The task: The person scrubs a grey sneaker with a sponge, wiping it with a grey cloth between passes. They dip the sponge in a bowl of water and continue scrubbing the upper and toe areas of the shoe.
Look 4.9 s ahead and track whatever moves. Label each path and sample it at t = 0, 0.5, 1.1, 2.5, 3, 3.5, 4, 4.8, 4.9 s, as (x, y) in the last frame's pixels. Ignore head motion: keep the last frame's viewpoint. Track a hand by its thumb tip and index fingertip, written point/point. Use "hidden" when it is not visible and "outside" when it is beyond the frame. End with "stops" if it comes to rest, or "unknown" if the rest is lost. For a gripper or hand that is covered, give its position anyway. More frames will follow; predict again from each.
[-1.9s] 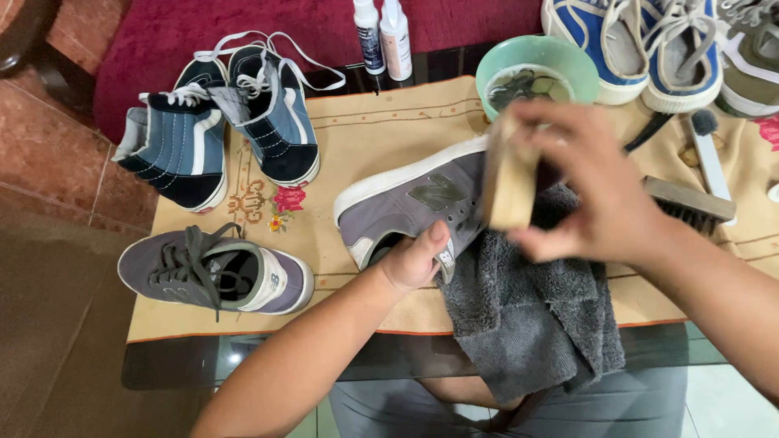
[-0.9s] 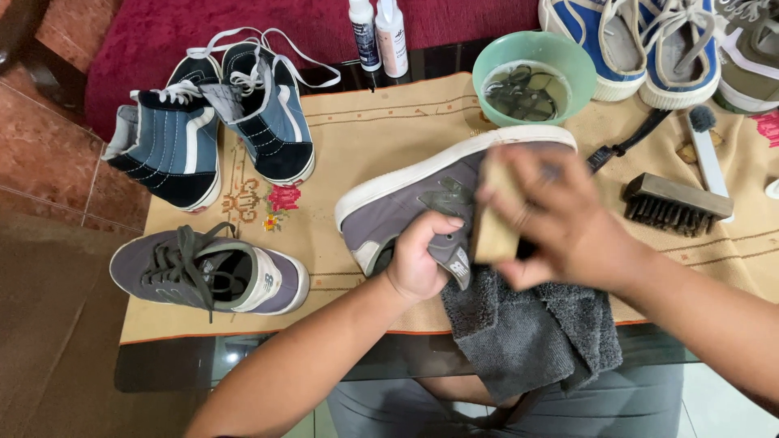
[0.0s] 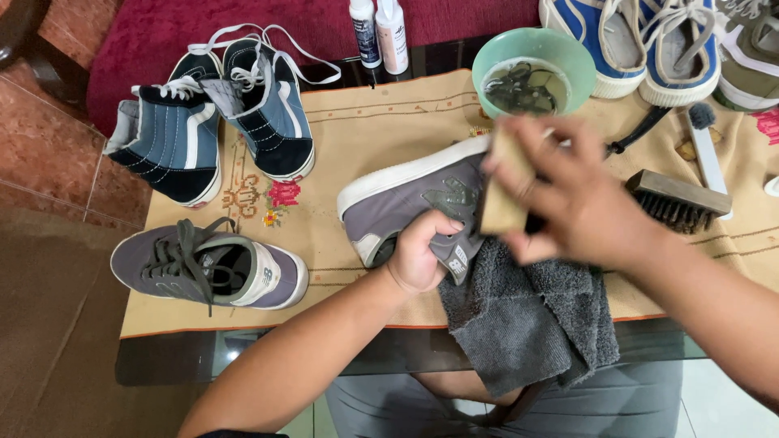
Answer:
light wooden brush with white bristles: (506, 183) (503, 177) (489, 207) (508, 195) (532, 154) (521, 175) (517, 175) (520, 168) (547, 140)
left hand: (454, 221)/(459, 230) (452, 221)/(453, 228) (454, 222)/(459, 222) (449, 220)/(450, 231) (445, 219)/(448, 224) (445, 220)/(456, 217) (442, 222)/(456, 226) (443, 218)/(452, 219) (447, 219)/(468, 201)
right hand: (497, 237)/(491, 164) (498, 234)/(488, 162) (494, 255)/(462, 194) (501, 250)/(495, 180) (519, 204)/(523, 130) (506, 226)/(515, 155) (504, 231)/(510, 153) (493, 221)/(525, 139) (512, 187)/(559, 109)

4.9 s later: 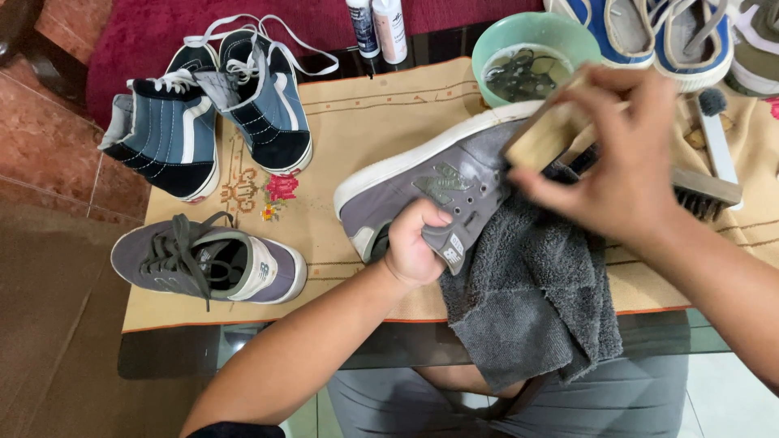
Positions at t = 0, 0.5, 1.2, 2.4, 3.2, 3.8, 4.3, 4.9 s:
unlaced grey sneaker: (444, 179) (445, 180) (444, 181) (441, 189) (443, 194) (440, 196) (444, 197) (446, 199)
light wooden brush with white bristles: (548, 128) (561, 126) (555, 130) (488, 207) (489, 186) (492, 225) (498, 198) (494, 163)
left hand: (445, 211)/(467, 192) (447, 216)/(459, 215) (441, 215)/(459, 204) (405, 122)/(455, 123) (404, 143)/(413, 121) (407, 142)/(414, 125) (411, 148)/(416, 127) (420, 138)/(482, 141)
right hand: (511, 177)/(561, 94) (516, 158)/(584, 81) (513, 168)/(573, 91) (505, 268)/(469, 200) (503, 242)/(477, 175) (521, 288)/(480, 227) (516, 258)/(482, 196) (499, 224)/(474, 159)

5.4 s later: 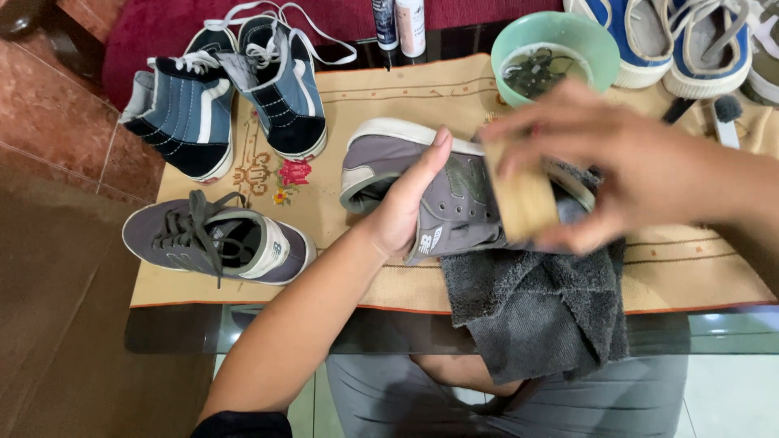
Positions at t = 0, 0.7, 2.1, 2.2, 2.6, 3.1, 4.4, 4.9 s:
unlaced grey sneaker: (463, 191) (460, 193) (450, 154) (447, 151) (411, 133) (435, 200) (436, 155) (444, 192)
light wooden brush with white bristles: (521, 186) (517, 193) (620, 158) (612, 152) (627, 155) stops
dark grey cloth: (536, 298) (536, 298) (536, 298) (536, 298) (540, 271) (552, 218) (606, 195) (551, 257)
left hand: (443, 138)/(486, 140) (434, 132)/(462, 123) (410, 141)/(469, 128) (407, 142)/(464, 126) (392, 151)/(443, 121) (509, 244)/(506, 157) (406, 190)/(466, 153) (485, 244)/(477, 162)
right hand: (552, 250)/(501, 177) (527, 260)/(507, 196) (596, 138)/(623, 145) (593, 133)/(624, 129) (568, 207)/(556, 194) (569, 123)/(562, 109) (664, 104)/(659, 99) (566, 137)/(568, 134)

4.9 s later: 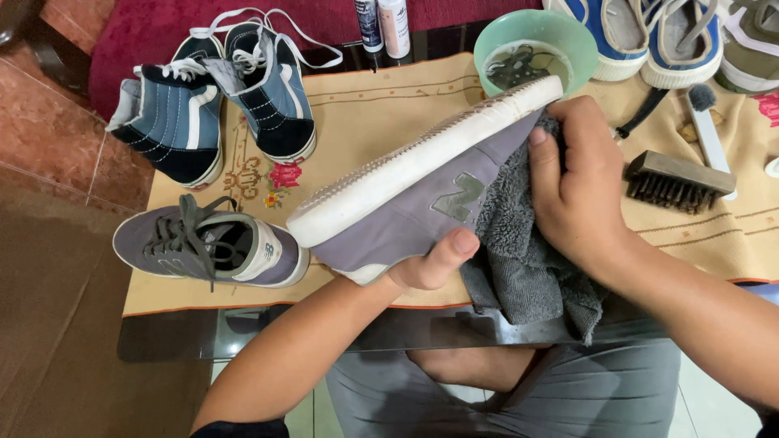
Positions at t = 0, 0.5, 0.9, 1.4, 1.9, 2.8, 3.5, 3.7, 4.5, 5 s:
unlaced grey sneaker: (428, 189) (418, 165) (422, 164) (426, 202) (433, 197) (424, 185) (418, 114) (415, 103) (458, 142) (467, 133)
dark grey cloth: (529, 243) (520, 248) (535, 207) (536, 252) (548, 243) (528, 264) (538, 244) (519, 267) stops
left hand: (471, 237)/(460, 158) (420, 191)/(450, 155) (413, 187)/(451, 157) (490, 229)/(506, 157) (496, 228)/(487, 150) (441, 195)/(491, 162) (299, 117)/(407, 73) (278, 109)/(397, 74) (328, 101)/(444, 109) (466, 192)/(471, 126)
right hand: (542, 130)/(545, 127) (499, 184)/(508, 159) (589, 97)/(593, 87) (512, 152)/(510, 137) (529, 142)/(539, 124) (488, 195)/(492, 171) (505, 166)/(496, 158) (503, 167)/(512, 161) (534, 140)/(520, 111) (546, 114)/(546, 134)

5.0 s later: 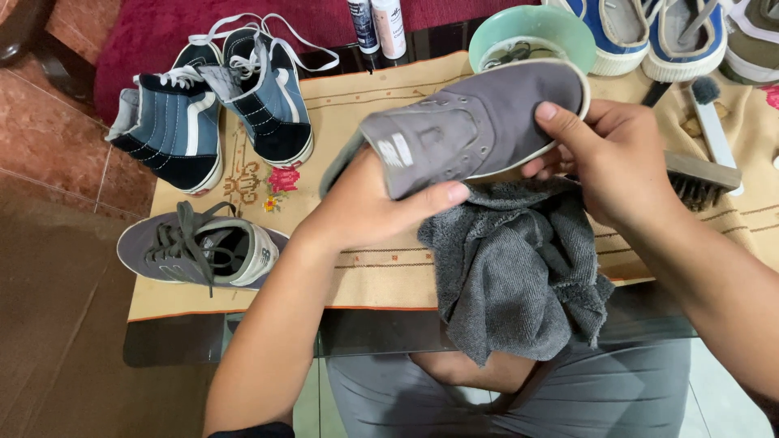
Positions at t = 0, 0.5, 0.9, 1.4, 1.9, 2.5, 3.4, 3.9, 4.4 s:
unlaced grey sneaker: (460, 131) (445, 147) (448, 144) (449, 150) (440, 155) (442, 140) (445, 170) stops
light wooden brush with white bristles: (590, 134) (590, 134) (590, 134) (590, 134) (590, 134) (590, 134) (590, 134) (579, 136) (557, 15)
dark grey cloth: (515, 265) (515, 265) (515, 265) (515, 265) (515, 265) (511, 268) (516, 248) (512, 237) (512, 237)
left hand: (458, 192)/(463, 124) (368, 158)/(337, 196) (442, 170)/(431, 164) (442, 204)/(454, 138) (442, 209)/(479, 146) (427, 200)/(457, 126) (440, 200)/(465, 148) (442, 209)/(473, 153) (438, 201)/(463, 139)
right hand: (541, 110)/(543, 130) (535, 122)/(517, 149) (529, 130)/(516, 153) (534, 125)/(526, 156) (528, 134)/(506, 156) (524, 254)/(505, 205) (527, 208)/(519, 182) (602, 166)/(565, 123) (556, 54)/(584, 36)

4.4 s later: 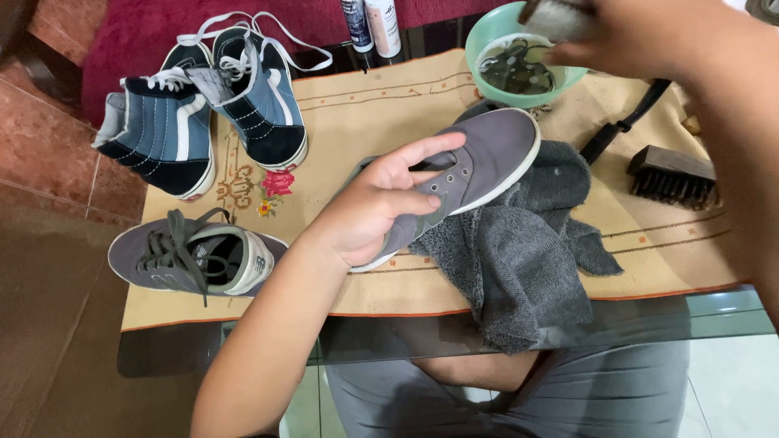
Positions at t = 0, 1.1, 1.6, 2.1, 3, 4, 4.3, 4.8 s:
light wooden brush with white bristles: (560, 16) hidden (541, 19) (528, 49) (467, 179) (473, 172) (481, 174) (490, 148)
left hand: (439, 208)/(463, 143) (441, 188)/(459, 141) (445, 194)/(462, 141) (441, 207)/(460, 141) (450, 200)/(465, 143) (452, 202)/(469, 147) (449, 201)/(467, 146) (445, 190)/(458, 136)

